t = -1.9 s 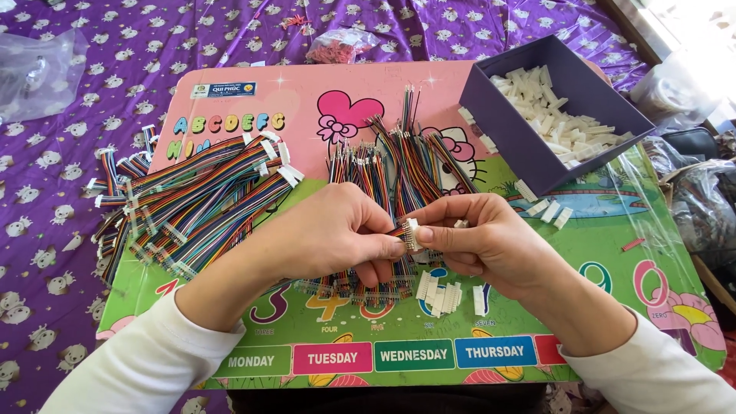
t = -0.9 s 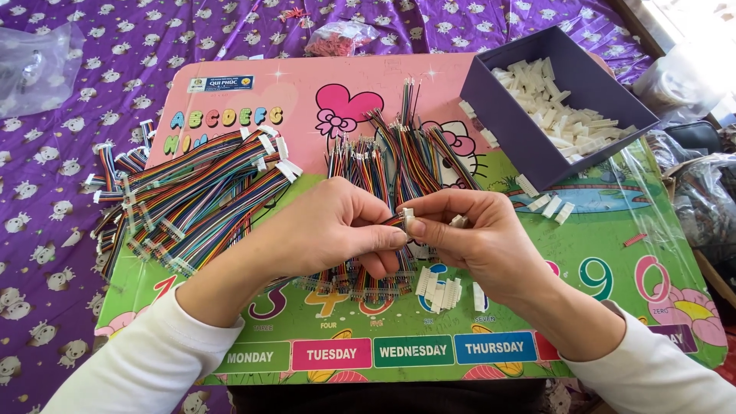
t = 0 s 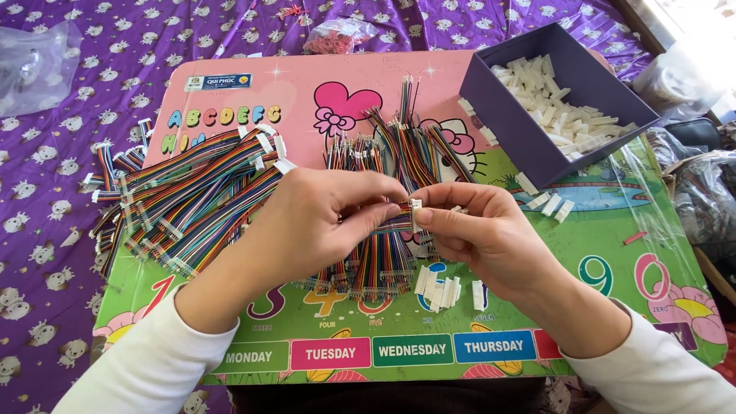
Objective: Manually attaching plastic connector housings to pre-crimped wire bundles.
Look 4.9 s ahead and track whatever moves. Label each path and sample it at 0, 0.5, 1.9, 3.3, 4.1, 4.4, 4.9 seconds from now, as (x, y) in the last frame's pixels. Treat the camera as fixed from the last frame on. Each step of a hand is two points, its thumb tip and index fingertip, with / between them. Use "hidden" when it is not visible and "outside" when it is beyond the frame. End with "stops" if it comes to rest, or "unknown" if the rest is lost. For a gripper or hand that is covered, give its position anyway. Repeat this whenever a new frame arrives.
rainbow wire bundle: (374, 223) (345, 225) (350, 228) (370, 234) (359, 225) (215, 197) (158, 170)
white plastic connector housing: (416, 214) (418, 209) (414, 218) (403, 233) (407, 220) (290, 150) (189, 115)
left hand: (390, 209)/(405, 206) (394, 194)/(391, 195) (391, 218)/(384, 219) (394, 245)/(376, 273) (392, 232)/(360, 242) (283, 157)/(273, 160) (420, 261)/(427, 214)
right hand: (420, 216)/(409, 207) (420, 212)/(414, 204) (418, 222)/(408, 209) (402, 236)/(397, 229) (412, 221)/(401, 207) (493, 175)/(498, 200) (474, 230)/(509, 223)

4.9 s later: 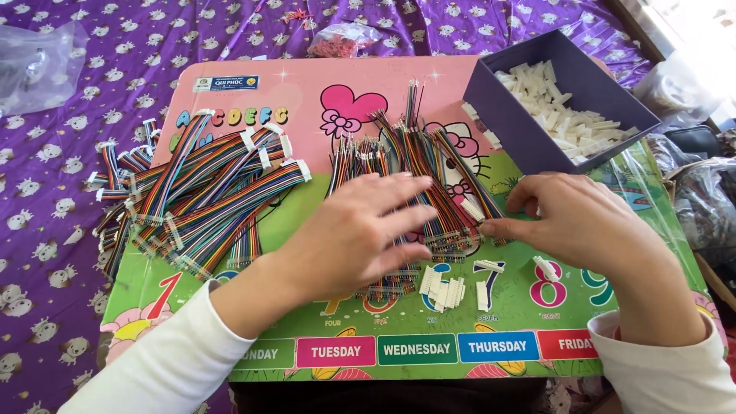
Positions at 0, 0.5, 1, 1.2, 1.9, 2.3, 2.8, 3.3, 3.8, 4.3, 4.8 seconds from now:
rainbow wire bundle: (470, 183) (519, 170) (374, 142) (380, 138) (394, 146) (382, 161) (364, 228) (394, 278) (393, 285) (386, 286) (390, 280)
left hand: (426, 259)/(434, 212) (430, 279)/(436, 230) (418, 204)/(440, 192) (418, 198)/(432, 206) (425, 211)/(449, 203) (399, 180)/(424, 183) (380, 177)/(404, 172) (432, 242)/(455, 234) (441, 253)/(421, 273) (435, 245)/(445, 251) (438, 240)/(452, 236)
right hand: (479, 229)/(514, 223) (526, 200)/(532, 187) (432, 214)/(445, 212) (416, 235)/(405, 215) (411, 245)/(416, 261) (400, 264)/(406, 282) (407, 250)/(393, 255) (452, 209)/(431, 219) (446, 212)/(441, 228) (440, 212)/(426, 227) (451, 201)/(424, 211)

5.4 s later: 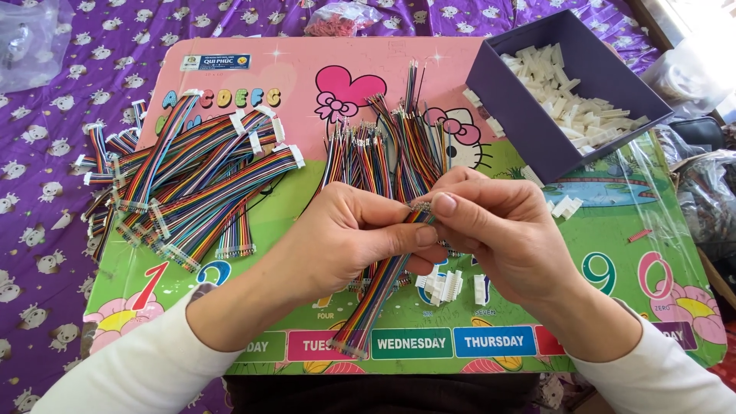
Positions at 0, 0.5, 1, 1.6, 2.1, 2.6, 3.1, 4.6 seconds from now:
rainbow wire bundle: (382, 277) (383, 282) (381, 284) (384, 286) (384, 282) (381, 275) (365, 267) (329, 291)
white plastic connector housing: hidden hidden hidden hidden hidden hidden (447, 193) (420, 244)
left hand: (434, 236)/(448, 237) (435, 238)/(441, 252) (433, 237)/(446, 248) (434, 238)/(444, 249) (437, 234)/(445, 248) (428, 227)/(438, 239) (415, 222)/(423, 237) (400, 277)/(399, 294)
right hand: (441, 201)/(434, 225) (435, 204)/(432, 218) (430, 204)/(426, 217) (430, 206)/(420, 214) (434, 197)/(421, 209) (449, 188)/(418, 195) (441, 198)/(422, 169) (428, 247)/(409, 240)

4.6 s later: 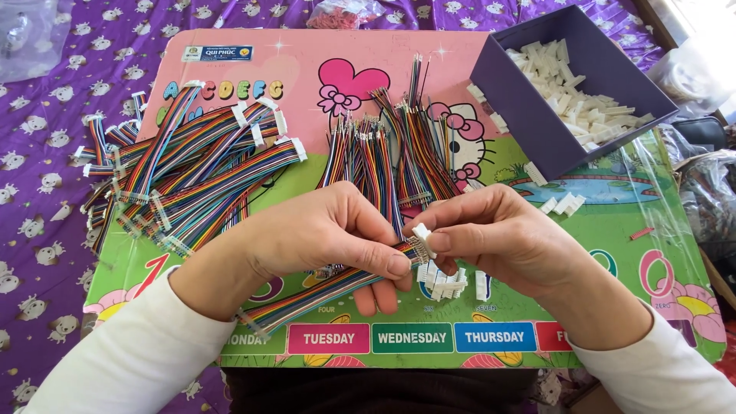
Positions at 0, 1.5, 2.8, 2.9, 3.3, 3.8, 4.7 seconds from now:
rainbow wire bundle: (333, 285) (322, 287) (319, 281) (320, 281) (319, 280) (312, 284) (378, 255)
white plastic connector housing: (424, 239) (414, 240) (407, 235) (406, 237) (406, 245) (404, 244) (448, 240)
left hand: (405, 271)/(404, 289) (400, 265)/(392, 285) (400, 258)/(384, 282) (398, 259)/(385, 288) (399, 264)/(388, 287) (395, 263)/(356, 274) (443, 240)/(438, 248)
right hand: (433, 243)/(414, 235) (420, 249)/(407, 234) (411, 243)/(402, 227) (411, 245)/(402, 233) (408, 252)/(400, 236) (403, 250)/(397, 250) (447, 241)/(439, 238)

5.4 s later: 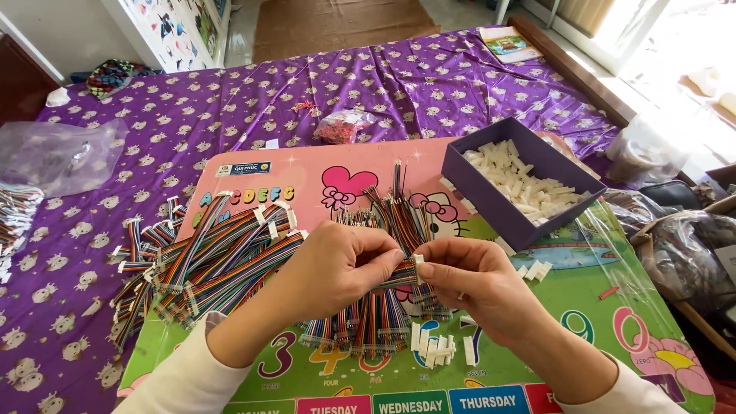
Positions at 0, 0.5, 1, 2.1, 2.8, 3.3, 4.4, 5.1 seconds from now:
rainbow wire bundle: (368, 285) (363, 277) (369, 274) (371, 277) (371, 272) (239, 252) (223, 259) (223, 259)
white plastic connector housing: (419, 267) (423, 264) (418, 266) (413, 279) (413, 269) (298, 221) (274, 229) (274, 229)
left hand: (399, 258)/(381, 282) (402, 276)/(372, 299) (395, 274)/(398, 295) (399, 287)/(401, 311) (401, 273)/(395, 293) (320, 219)/(314, 213) (398, 310)/(385, 304) (396, 301)/(392, 277)
right hand: (420, 270)/(413, 263) (425, 267)/(420, 261) (417, 272)/(415, 266) (409, 281)/(407, 272) (416, 272)/(411, 262) (443, 241)/(442, 250) (417, 283)/(413, 304) (407, 270)/(396, 295)

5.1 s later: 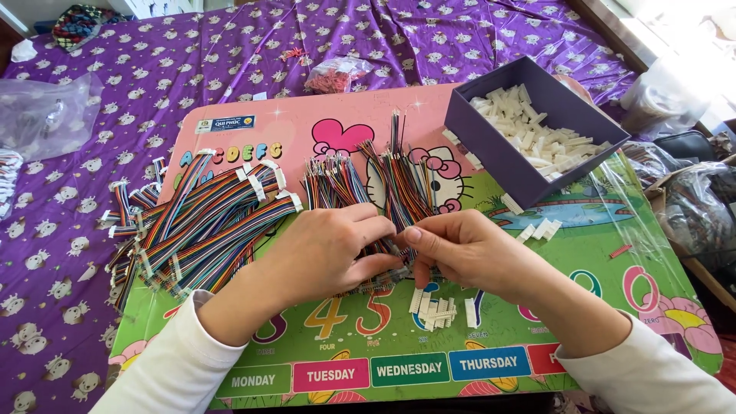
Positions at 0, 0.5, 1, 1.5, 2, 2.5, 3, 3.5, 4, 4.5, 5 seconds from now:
rainbow wire bundle: (368, 214) (384, 211) (390, 209) (398, 168) (374, 203) (380, 287) (381, 289) (376, 291) (376, 293) stops
left hand: (394, 263)/(390, 237) (413, 249)/(400, 234) (358, 166)/(418, 192) (421, 228)/(433, 211) (371, 183)/(396, 181) (422, 251)/(434, 253) (424, 250)/(436, 252) (423, 247)/(429, 255) (422, 250)/(433, 257) stops
right hand: (407, 230)/(394, 257) (424, 238)/(407, 246) (438, 267)/(433, 276) (413, 251)/(408, 251) (387, 295)/(429, 308) (435, 227)/(415, 213) (430, 232)/(422, 226) (425, 229)/(413, 216) (422, 231)/(418, 231) (421, 223)/(420, 237) (421, 227)/(408, 238)

